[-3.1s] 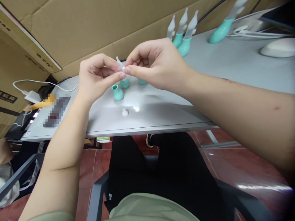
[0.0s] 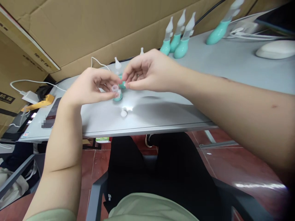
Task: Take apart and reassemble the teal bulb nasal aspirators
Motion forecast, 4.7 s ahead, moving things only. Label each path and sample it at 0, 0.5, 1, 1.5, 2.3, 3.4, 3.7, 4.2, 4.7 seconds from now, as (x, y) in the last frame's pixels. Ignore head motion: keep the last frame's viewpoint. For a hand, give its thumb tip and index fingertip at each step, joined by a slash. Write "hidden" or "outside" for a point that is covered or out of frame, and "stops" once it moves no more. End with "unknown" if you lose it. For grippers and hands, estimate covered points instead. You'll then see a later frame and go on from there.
clear plastic collection chamber: (115, 90) (113, 100) (115, 103) stops
white silicone nozzle tip: (124, 113) (124, 113) (124, 113) (124, 112) (123, 72) (122, 67) stops
small clear valve cap: (124, 85) (125, 95) (126, 102) hidden hidden hidden hidden hidden hidden
left hand: (121, 97)/(121, 87) (117, 107)/(116, 103) (116, 109)/(118, 102) (121, 112)/(124, 110) (125, 76)/(116, 78) (126, 71)/(118, 73) (125, 71)/(118, 73) (123, 71)/(118, 74) (126, 70)/(117, 74)
right hand: (124, 89)/(125, 85) (130, 100)/(127, 102) (130, 103)/(127, 102) (130, 96)/(128, 98) (117, 82)/(123, 71) (118, 71)/(126, 68) (117, 73)/(125, 69) (116, 75)/(127, 68) (113, 76)/(128, 67)

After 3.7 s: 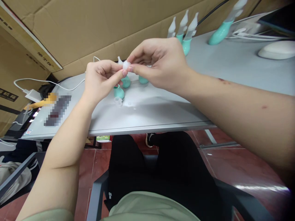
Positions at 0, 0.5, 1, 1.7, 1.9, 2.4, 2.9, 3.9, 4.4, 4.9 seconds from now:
white silicone nozzle tip: (126, 66) (126, 65) (126, 65) (126, 65) (126, 65) (119, 63) (118, 104) (120, 111) stops
tiny translucent valve insert: hidden hidden hidden hidden hidden (132, 66) (130, 106) (130, 109) stops
left hand: (129, 69)/(121, 71) (127, 69)/(121, 72) (130, 68)/(120, 73) (129, 66)/(122, 73) (130, 66)/(122, 71) (122, 67)/(118, 65) (112, 103)/(116, 105) (120, 69)/(114, 76) (123, 60)/(119, 27) (124, 77)/(121, 66)
right hand: (121, 71)/(128, 68) (121, 73)/(131, 66) (117, 74)/(132, 65) (125, 66)/(128, 68) (118, 71)/(131, 67) (123, 71)/(134, 66) (134, 106)/(131, 106) (128, 91)/(134, 92) (134, 67)/(140, 70) (137, 57)/(148, 61)

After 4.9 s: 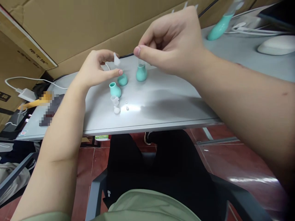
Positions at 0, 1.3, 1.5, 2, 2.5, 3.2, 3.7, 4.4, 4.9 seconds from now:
teal aspirator bulb: (123, 79) (119, 60) (119, 60) (121, 61) (123, 63) (124, 61) (136, 80) (134, 87) (134, 87)
clear plastic collection chamber: (119, 69) (132, 52) (132, 52) (134, 56) (136, 57) (144, 46) (139, 50) (135, 62) (136, 59)
white silicone nozzle tip: (117, 60) (144, 43) (145, 43) (147, 47) (149, 47) (160, 29) (154, 33) (148, 47) (141, 46)
left hand: (120, 74)/(117, 63) (132, 65)/(129, 61) (132, 64)/(132, 60) (134, 64)/(131, 70) (133, 68)/(137, 69) (143, 65)/(138, 61) (139, 83)/(139, 76) (144, 71)/(142, 63) (139, 70)/(137, 58)
right hand: (133, 53)/(144, 57) (126, 55)/(137, 48) (130, 50)/(137, 48) (130, 58)/(138, 51) (140, 60)/(141, 51) (145, 42)/(152, 37) (137, 46)/(145, 41) (137, 65)/(145, 49) (137, 54)/(135, 49)

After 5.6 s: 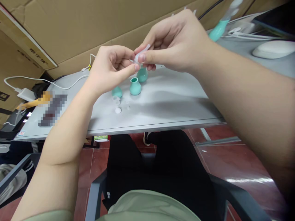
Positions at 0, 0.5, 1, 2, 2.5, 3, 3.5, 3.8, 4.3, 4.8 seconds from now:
clear plastic collection chamber: (137, 63) (128, 56) (132, 59) (132, 54) (133, 57) stops
white silicone nozzle tip: (142, 53) (145, 51) (141, 107) stops
small clear valve cap: hidden hidden (137, 59) (136, 49) (138, 50) (139, 52) (138, 52) (139, 52) (139, 55) (141, 57)
left hand: (145, 73)/(139, 66) (138, 65)/(130, 60) (139, 64)/(130, 57) (145, 53)/(125, 55) (143, 58)/(124, 57) (142, 58)/(128, 56) (138, 59)/(129, 57) (139, 58)/(128, 55) (143, 60)/(129, 59) (142, 64)/(129, 61)
right hand: (135, 63)/(137, 57) (138, 64)/(142, 55) (143, 111)/(137, 107) (121, 53)/(139, 54) (127, 56)/(140, 54) (135, 53)/(141, 55) (134, 56)/(140, 53) (135, 54)/(140, 53) (137, 57)/(140, 58) (140, 61)/(142, 58)

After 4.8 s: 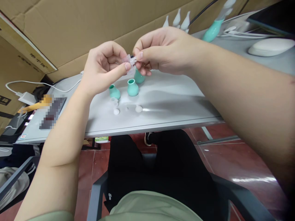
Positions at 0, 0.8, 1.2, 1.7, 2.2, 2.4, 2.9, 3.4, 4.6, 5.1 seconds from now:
clear plastic collection chamber: (129, 62) (132, 88) (136, 91) (134, 99) stops
white silicone nozzle tip: (139, 109) (139, 109) (139, 109) (139, 109) (139, 109) (139, 109) (139, 109) (139, 108) (129, 58) (127, 59)
small clear valve cap: (134, 61) (145, 84) (146, 95) (142, 101) (141, 100) hidden hidden hidden hidden hidden
left hand: (136, 67)/(124, 64) (135, 90)/(132, 88) (137, 94)/(142, 92) (134, 101)/(140, 100) (135, 98)/(140, 99) (136, 104)/(138, 106) (131, 104)/(136, 106) (135, 105)/(135, 111) (136, 63)/(123, 62) (130, 64)/(131, 60)
right hand: (135, 63)/(137, 61) (149, 83)/(144, 84) (151, 94)/(145, 95) (149, 98)/(146, 98) (146, 94)/(146, 94) (145, 91)/(144, 93) (144, 89)/(145, 90) (145, 86)/(144, 89) (130, 64)/(130, 56) (129, 60)/(130, 60)

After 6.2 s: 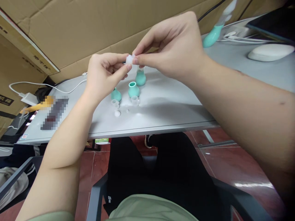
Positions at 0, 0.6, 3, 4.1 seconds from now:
white silicone nozzle tip: (130, 60) (135, 98) (135, 112) (135, 112)
tiny translucent valve insert: (134, 58) (149, 96) (148, 111) (148, 111)
teal nasal aspirator with white tip: (141, 73) (141, 73) (141, 73) (152, 56)
left hand: (129, 66)/(133, 62) (130, 97)/(136, 99) (131, 80)/(127, 87) (128, 69)/(127, 68)
right hand: (127, 63)/(134, 58) (151, 96)/(146, 93) unknown

